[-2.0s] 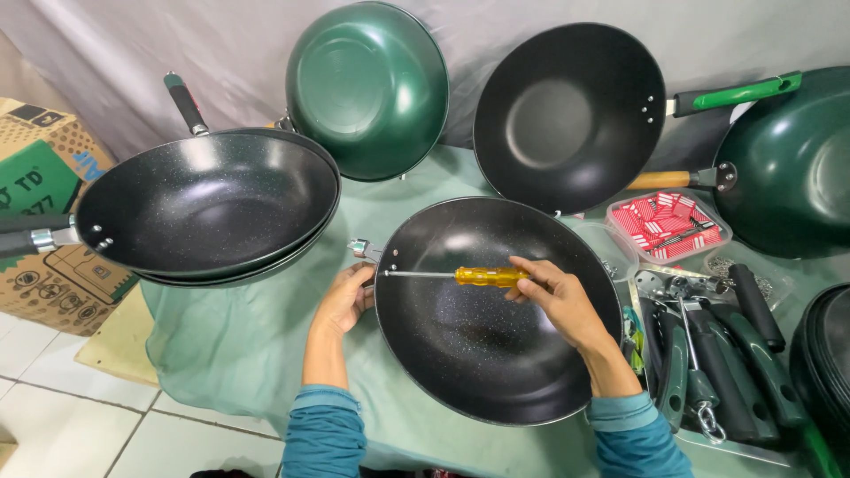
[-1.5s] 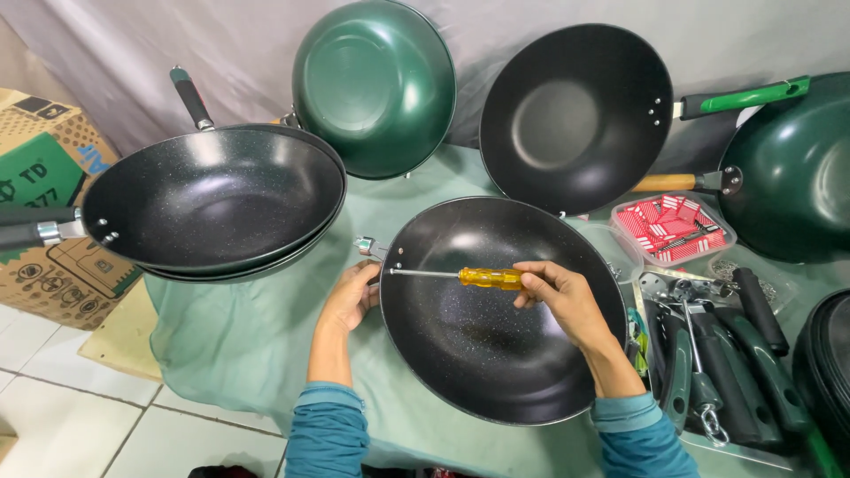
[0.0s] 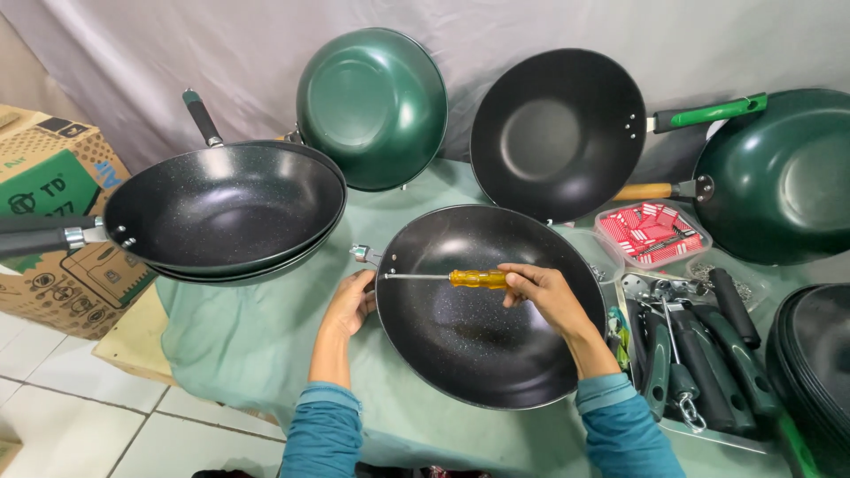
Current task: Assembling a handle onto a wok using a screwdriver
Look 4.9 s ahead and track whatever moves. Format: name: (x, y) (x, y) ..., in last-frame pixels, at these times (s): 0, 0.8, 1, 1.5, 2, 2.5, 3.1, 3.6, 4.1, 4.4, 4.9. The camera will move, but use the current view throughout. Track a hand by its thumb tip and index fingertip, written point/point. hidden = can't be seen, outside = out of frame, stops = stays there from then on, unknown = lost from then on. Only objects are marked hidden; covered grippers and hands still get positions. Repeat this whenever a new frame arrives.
yellow-handled screwdriver: (465, 278) (466, 278) (467, 278) (465, 279) (465, 280) (466, 278) (466, 279) (464, 280) (562, 316) (662, 385) (608, 381)
left hand: (378, 272)/(379, 275) (379, 275)/(382, 276) (378, 277)/(380, 280) (378, 279)/(379, 277) (377, 279)/(378, 277) (377, 279)/(378, 278) (378, 280)/(380, 278) (375, 282)/(375, 277) (501, 343)/(516, 343) (614, 435)/(635, 425) (604, 422)/(610, 396)
right hand: (508, 277)/(500, 267) (511, 279)/(505, 262) (510, 276)/(503, 262) (509, 284)/(501, 267) (509, 274)/(502, 274) (508, 282)/(503, 267) (507, 278)/(502, 271) (507, 283)/(504, 270) (609, 360)/(621, 338) (696, 451)/(709, 434) (614, 425)/(630, 416)

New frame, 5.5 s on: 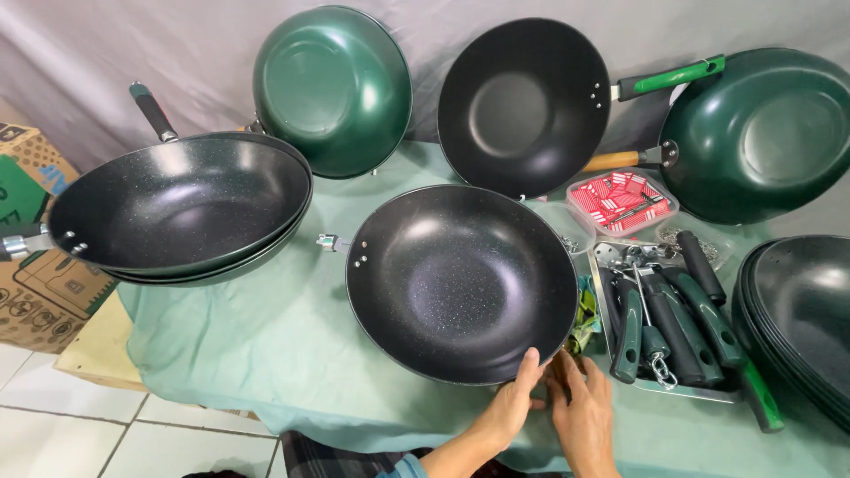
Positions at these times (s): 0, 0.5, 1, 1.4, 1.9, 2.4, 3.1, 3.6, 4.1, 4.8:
black speckled wok: (461, 285) (451, 294) (430, 279) (425, 269) stops
black cylindrical handle grip: (673, 333) (673, 333) (673, 333) (673, 333) (673, 333) (673, 333) (673, 333) (675, 326) (689, 335) (669, 360)
left hand: (531, 353)/(556, 354) (432, 381)/(455, 396) (345, 342)/(355, 346) (363, 336)/(350, 312) (345, 287)/(312, 266) (346, 303)/(333, 284) (527, 378)/(517, 346) (554, 304)/(555, 308) (547, 302)/(555, 294) (549, 302)/(550, 304)
right hand: (555, 384)/(562, 351) (556, 363)/(567, 323) (485, 368)/(486, 350) (442, 379)/(436, 356) (478, 353)/(482, 328) (439, 381)/(430, 357) (683, 353)/(695, 336) (672, 370)/(693, 345) (723, 372)/(744, 357) (721, 383)/(732, 356)

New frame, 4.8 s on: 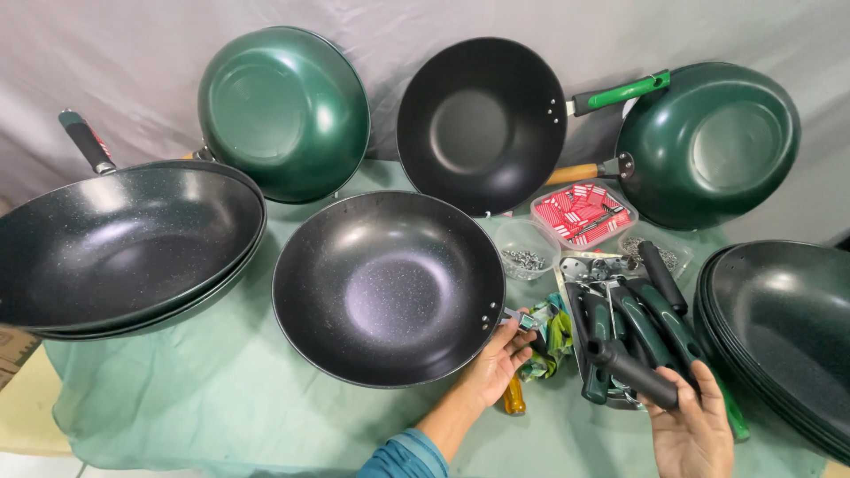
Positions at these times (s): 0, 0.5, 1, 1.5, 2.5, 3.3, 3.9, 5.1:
black speckled wok: (389, 289) (388, 289) (389, 289) (389, 288) (388, 288) (365, 276) stops
black cylindrical handle grip: (636, 376) (601, 353) (587, 343) (577, 335) (585, 335) (554, 319) stops
left hand: (516, 322)/(517, 324) (516, 323)/(517, 325) (517, 322)/(516, 325) (525, 328)/(515, 335) (539, 329)/(543, 335) (509, 313)/(517, 318) stops
right hand: (687, 394)/(695, 365) (662, 376)/(678, 349) (648, 366)/(667, 342) (632, 350)/(656, 322) (672, 364)/(677, 344) (612, 360)/(623, 343) (613, 359)/(619, 346) (643, 364)/(638, 363)

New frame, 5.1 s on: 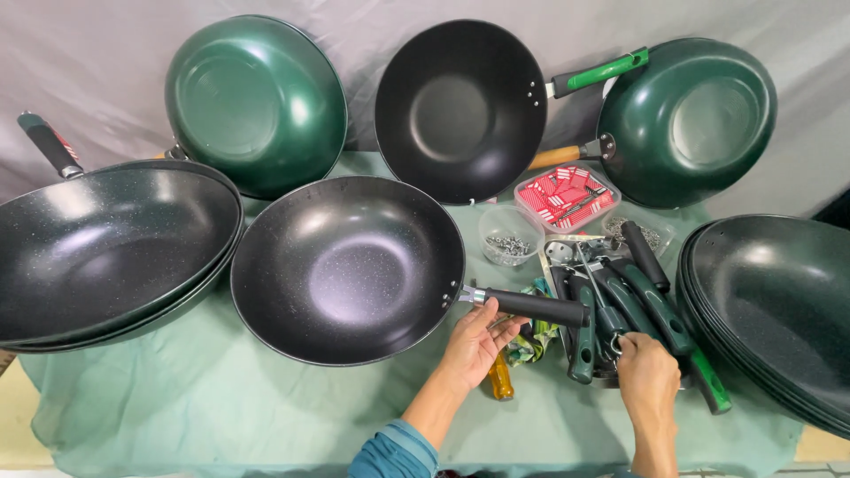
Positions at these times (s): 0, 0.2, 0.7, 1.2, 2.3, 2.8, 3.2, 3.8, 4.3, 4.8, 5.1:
green end cap with eye bolt: (612, 324) (629, 324) (702, 416) (656, 356) (603, 323) stops
left hand: (494, 301)/(500, 307) (495, 302)/(502, 307) (495, 303)/(502, 309) (497, 303)/(504, 307) (497, 303)/(504, 307) (551, 310)/(573, 302) (557, 309)/(575, 303) (559, 312)/(575, 305) (564, 314)/(578, 322) stops
right hand: (628, 343)/(624, 343) (643, 346)/(637, 339) (729, 425)/(717, 421) (690, 366)/(682, 355) (628, 328)/(629, 308) (629, 323)/(621, 328) (631, 327)/(650, 301) (637, 349)/(637, 320) (635, 329)/(628, 331) (638, 344)/(628, 331) (637, 326)/(632, 328)

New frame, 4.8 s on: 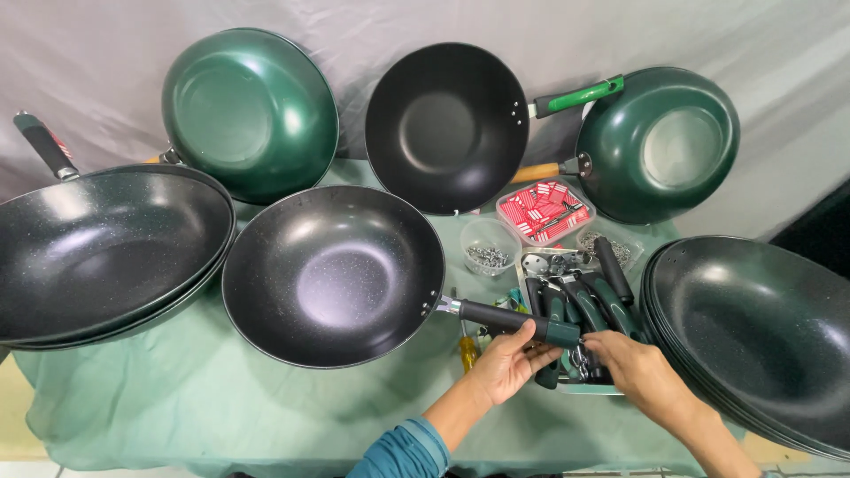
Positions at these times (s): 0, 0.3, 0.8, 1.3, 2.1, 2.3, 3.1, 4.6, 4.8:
right hand: (594, 351)/(586, 339) (592, 335)/(589, 336) (586, 358)/(585, 324) (586, 361)/(584, 328) (586, 332)/(589, 364) (589, 339)/(592, 333) (590, 349)/(589, 330) (586, 342)/(585, 335) (581, 362)/(589, 330)

